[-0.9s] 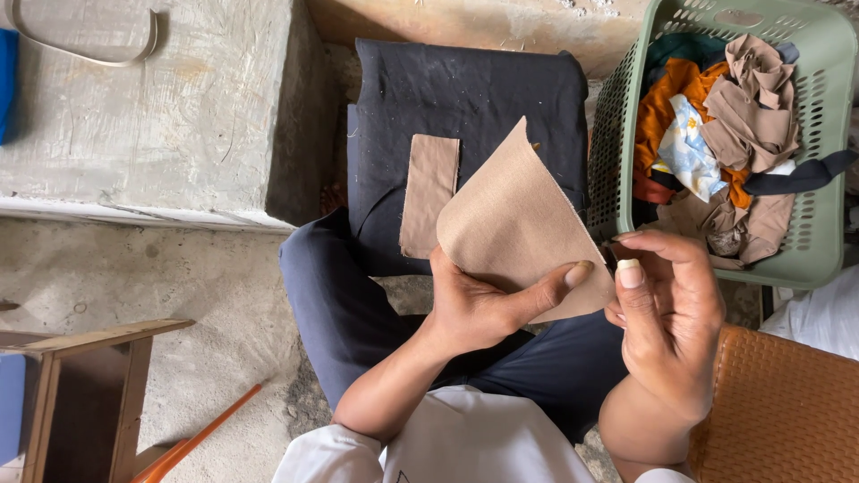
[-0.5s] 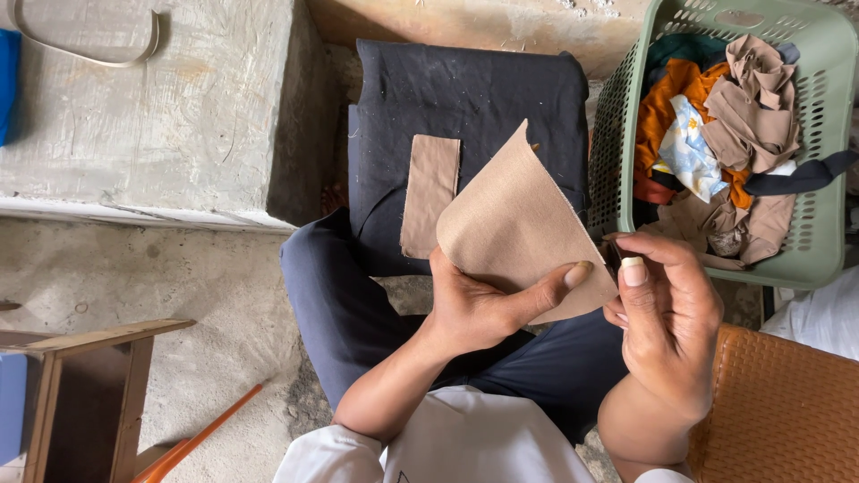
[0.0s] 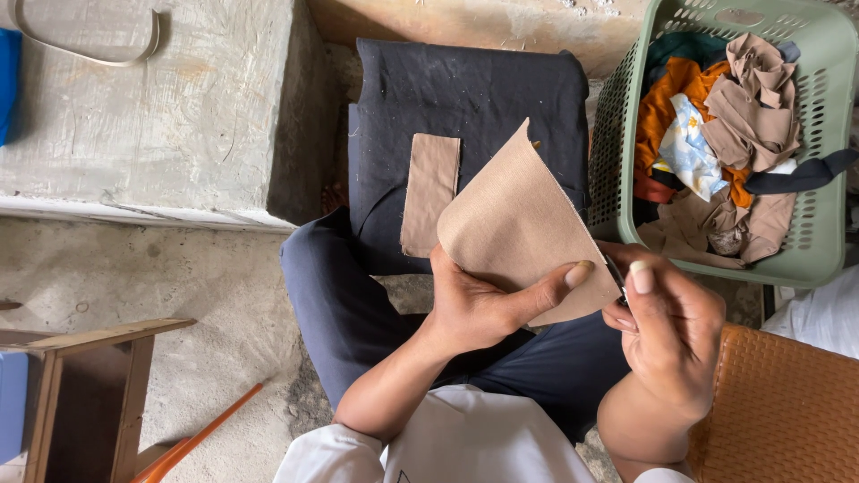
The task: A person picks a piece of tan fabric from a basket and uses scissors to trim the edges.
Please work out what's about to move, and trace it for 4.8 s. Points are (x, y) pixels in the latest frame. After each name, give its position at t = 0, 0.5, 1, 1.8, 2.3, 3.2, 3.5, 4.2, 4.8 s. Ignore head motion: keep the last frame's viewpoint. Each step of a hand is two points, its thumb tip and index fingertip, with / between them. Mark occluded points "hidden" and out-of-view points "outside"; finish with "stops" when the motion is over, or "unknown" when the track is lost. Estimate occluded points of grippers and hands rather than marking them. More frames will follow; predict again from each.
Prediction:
left hand: (576, 269)/(545, 241) (584, 269)/(555, 245) (588, 268)/(564, 250) (598, 266)/(576, 264) (593, 266)/(568, 259) (590, 266)/(565, 249) (588, 266)/(557, 245) (595, 267)/(566, 269) (596, 268)/(572, 262)
right hand: (638, 273)/(603, 252) (636, 269)/(612, 270) (637, 268)/(613, 282) (644, 266)/(619, 277) (643, 263)/(622, 297) (640, 264)/(618, 283) (640, 265)/(624, 310) (643, 264)/(619, 285) (640, 267)/(618, 275)

